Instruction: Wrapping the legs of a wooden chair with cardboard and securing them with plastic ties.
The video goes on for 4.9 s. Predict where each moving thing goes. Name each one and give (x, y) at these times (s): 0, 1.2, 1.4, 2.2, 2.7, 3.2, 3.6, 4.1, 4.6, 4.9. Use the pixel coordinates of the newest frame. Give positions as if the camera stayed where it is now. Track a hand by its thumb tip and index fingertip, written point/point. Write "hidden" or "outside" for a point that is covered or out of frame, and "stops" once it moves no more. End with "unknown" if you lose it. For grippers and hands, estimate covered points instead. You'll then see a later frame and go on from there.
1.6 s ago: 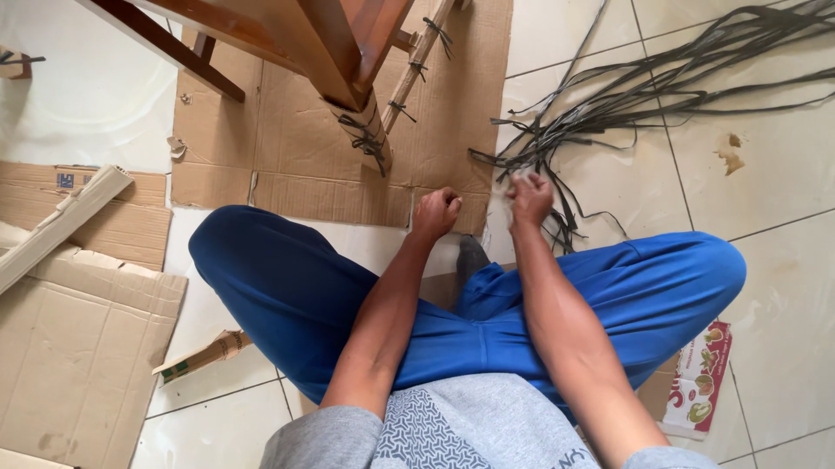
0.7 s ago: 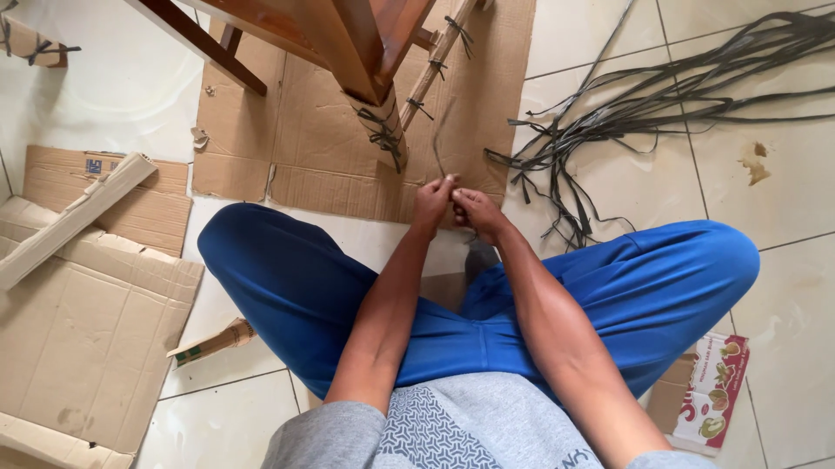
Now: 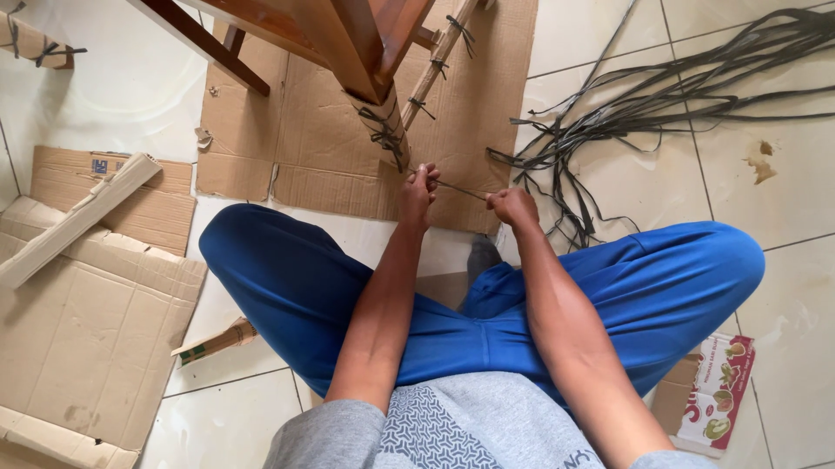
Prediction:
short black plastic tie: (458, 190) (503, 145) (460, 139) (438, 147) (405, 176) (403, 181) (405, 191) (399, 190) (409, 187) (407, 182)
left hand: (423, 167)/(433, 166) (382, 163)/(379, 156) (389, 158)/(385, 146) (393, 161)/(385, 167) (385, 169)/(383, 170) (393, 177)/(395, 177) (396, 187)/(392, 188) (405, 181)/(405, 183) (404, 187)/(401, 187) (406, 189)/(405, 189)
right hand: (490, 200)/(488, 206) (508, 155)/(506, 162) (471, 150)/(468, 156) (433, 153)/(429, 157) (425, 176)/(422, 173) (416, 191)/(416, 190) (412, 198)/(413, 198) (406, 209)/(405, 207) (421, 201)/(416, 192) (407, 179)/(409, 175)

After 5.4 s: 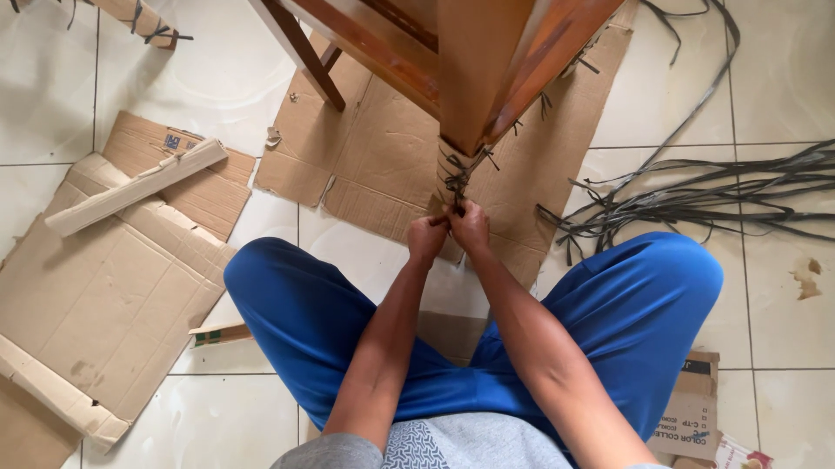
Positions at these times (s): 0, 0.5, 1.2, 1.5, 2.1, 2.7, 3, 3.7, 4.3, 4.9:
left hand: (447, 223)/(449, 220) (444, 223)/(446, 219) (429, 199)/(439, 207) (447, 207)/(444, 205) (448, 211)/(444, 206) (447, 218)/(445, 216) (434, 213)/(436, 212) (431, 209)/(432, 208) (433, 216)/(438, 213) (445, 215)/(446, 214)
right hand: (444, 208)/(451, 207) (453, 216)/(458, 219) (455, 217)/(458, 218) (458, 215)/(456, 212) (456, 215)/(456, 212) (458, 216)/(457, 212) (471, 213)/(470, 210) (475, 210)/(473, 208) (469, 218)/(463, 208) (460, 214)/(457, 207)

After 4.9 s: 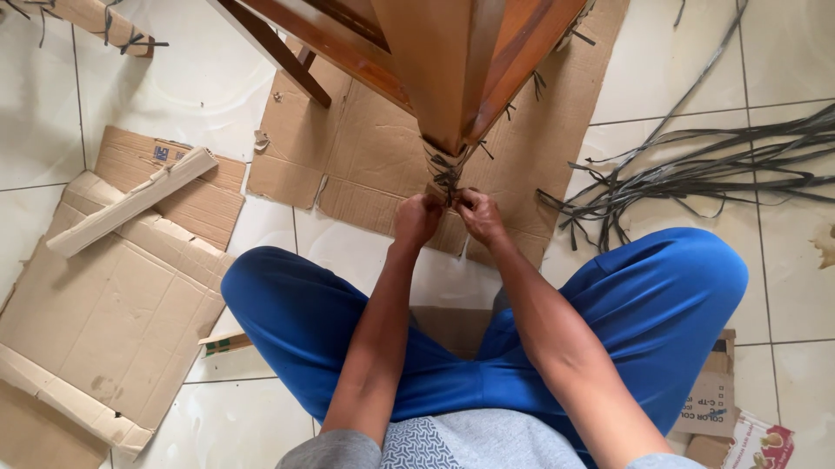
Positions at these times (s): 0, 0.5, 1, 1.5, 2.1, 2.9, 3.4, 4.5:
left hand: (439, 207)/(439, 206) (438, 206)/(438, 203) (435, 187)/(438, 193) (445, 193)/(442, 191) (442, 194)/(441, 193) (443, 196)/(442, 195) (443, 194)/(440, 193) (440, 190)/(437, 189)

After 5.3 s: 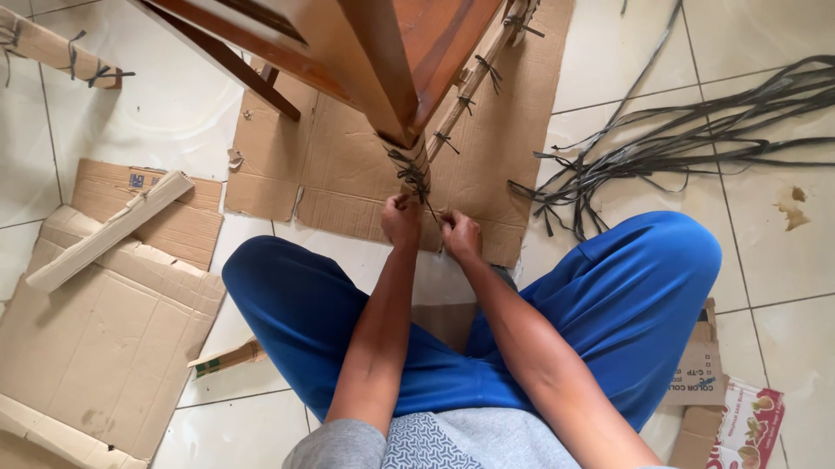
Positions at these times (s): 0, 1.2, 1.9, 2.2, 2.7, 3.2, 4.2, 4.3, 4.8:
short black plastic tie: (427, 207) (375, 222) (375, 222) (375, 222) (375, 222) hidden hidden hidden hidden
wooden chair: (372, 59) (336, 55) (342, 26) (337, 16) outside outside (306, 38) (317, 36) (388, 24)
large flat brown cardboard sheet: (378, 146) (378, 146) (378, 146) (378, 146) (351, 119) (365, 113) (362, 146) (371, 145) (402, 146)
left hand: (411, 199)/(406, 196) (132, 41)/(115, 37) outside outside outside (40, 36)/outside (227, 183)/(218, 140) (259, 183)/(252, 142) (408, 189)/(397, 144)
right hand: (443, 224)/(443, 219) (385, 117)/(401, 69) (399, 131)/(445, 82) (394, 119)/(437, 71) (412, 7)/outside outside outside outside (530, 35)/(520, 3)

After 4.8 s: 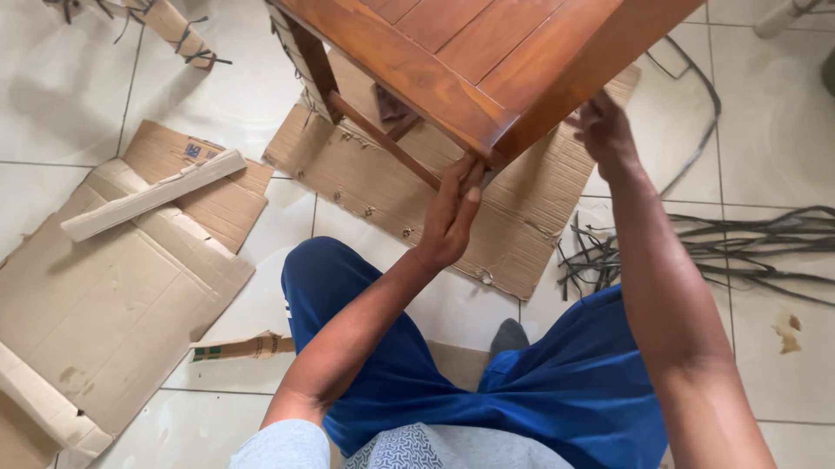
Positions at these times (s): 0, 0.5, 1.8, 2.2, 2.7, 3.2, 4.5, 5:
wooden chair: (476, 65) (469, 81) (458, 67) stops
long folded pale cardboard strip: (154, 195) (154, 195) (154, 195) (154, 195) (154, 195) (154, 195) (154, 195) (14, 190)
left hand: (478, 192)/(477, 154) (503, 203)/(480, 160) (461, 292)/(458, 294) (402, 312)/(401, 312) (343, 331)/(331, 324) (313, 330)/(283, 332) (315, 295)/(272, 276) (328, 286)/(286, 263)
right hand: (585, 103)/(581, 78) (508, 256)/(505, 246) (475, 303)/(470, 299) (413, 312)/(407, 303) (384, 325)/(381, 317) (384, 322)/(376, 301) (249, 169)/(251, 165) (297, 198)/(296, 198)

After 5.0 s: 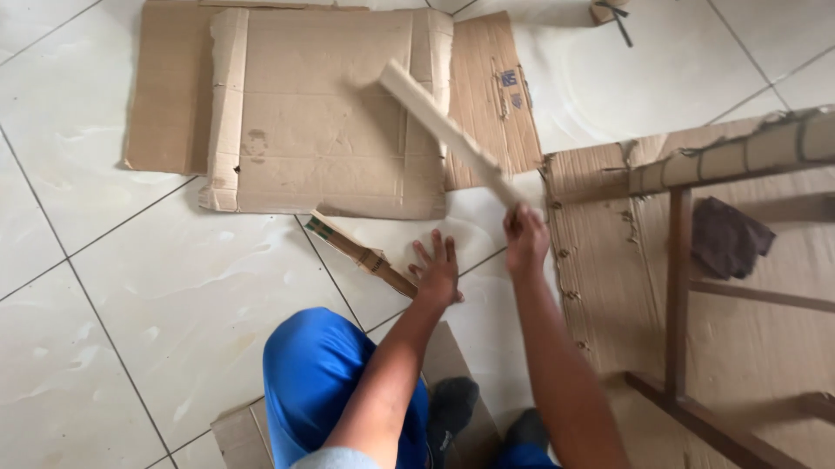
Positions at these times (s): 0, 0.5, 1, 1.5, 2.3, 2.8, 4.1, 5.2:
long folded pale cardboard strip: (453, 137) (533, 283) (623, 377) outside outside (704, 456) (710, 424) (710, 424)
left hand: (461, 297)/(450, 240) (523, 290)/(527, 273) (673, 400)/(673, 377) outside outside outside/(741, 452) outside outside
right hand: (525, 209)/(525, 208) (563, 376)/(564, 380) (579, 428)/(583, 429) outside outside outside outside outside

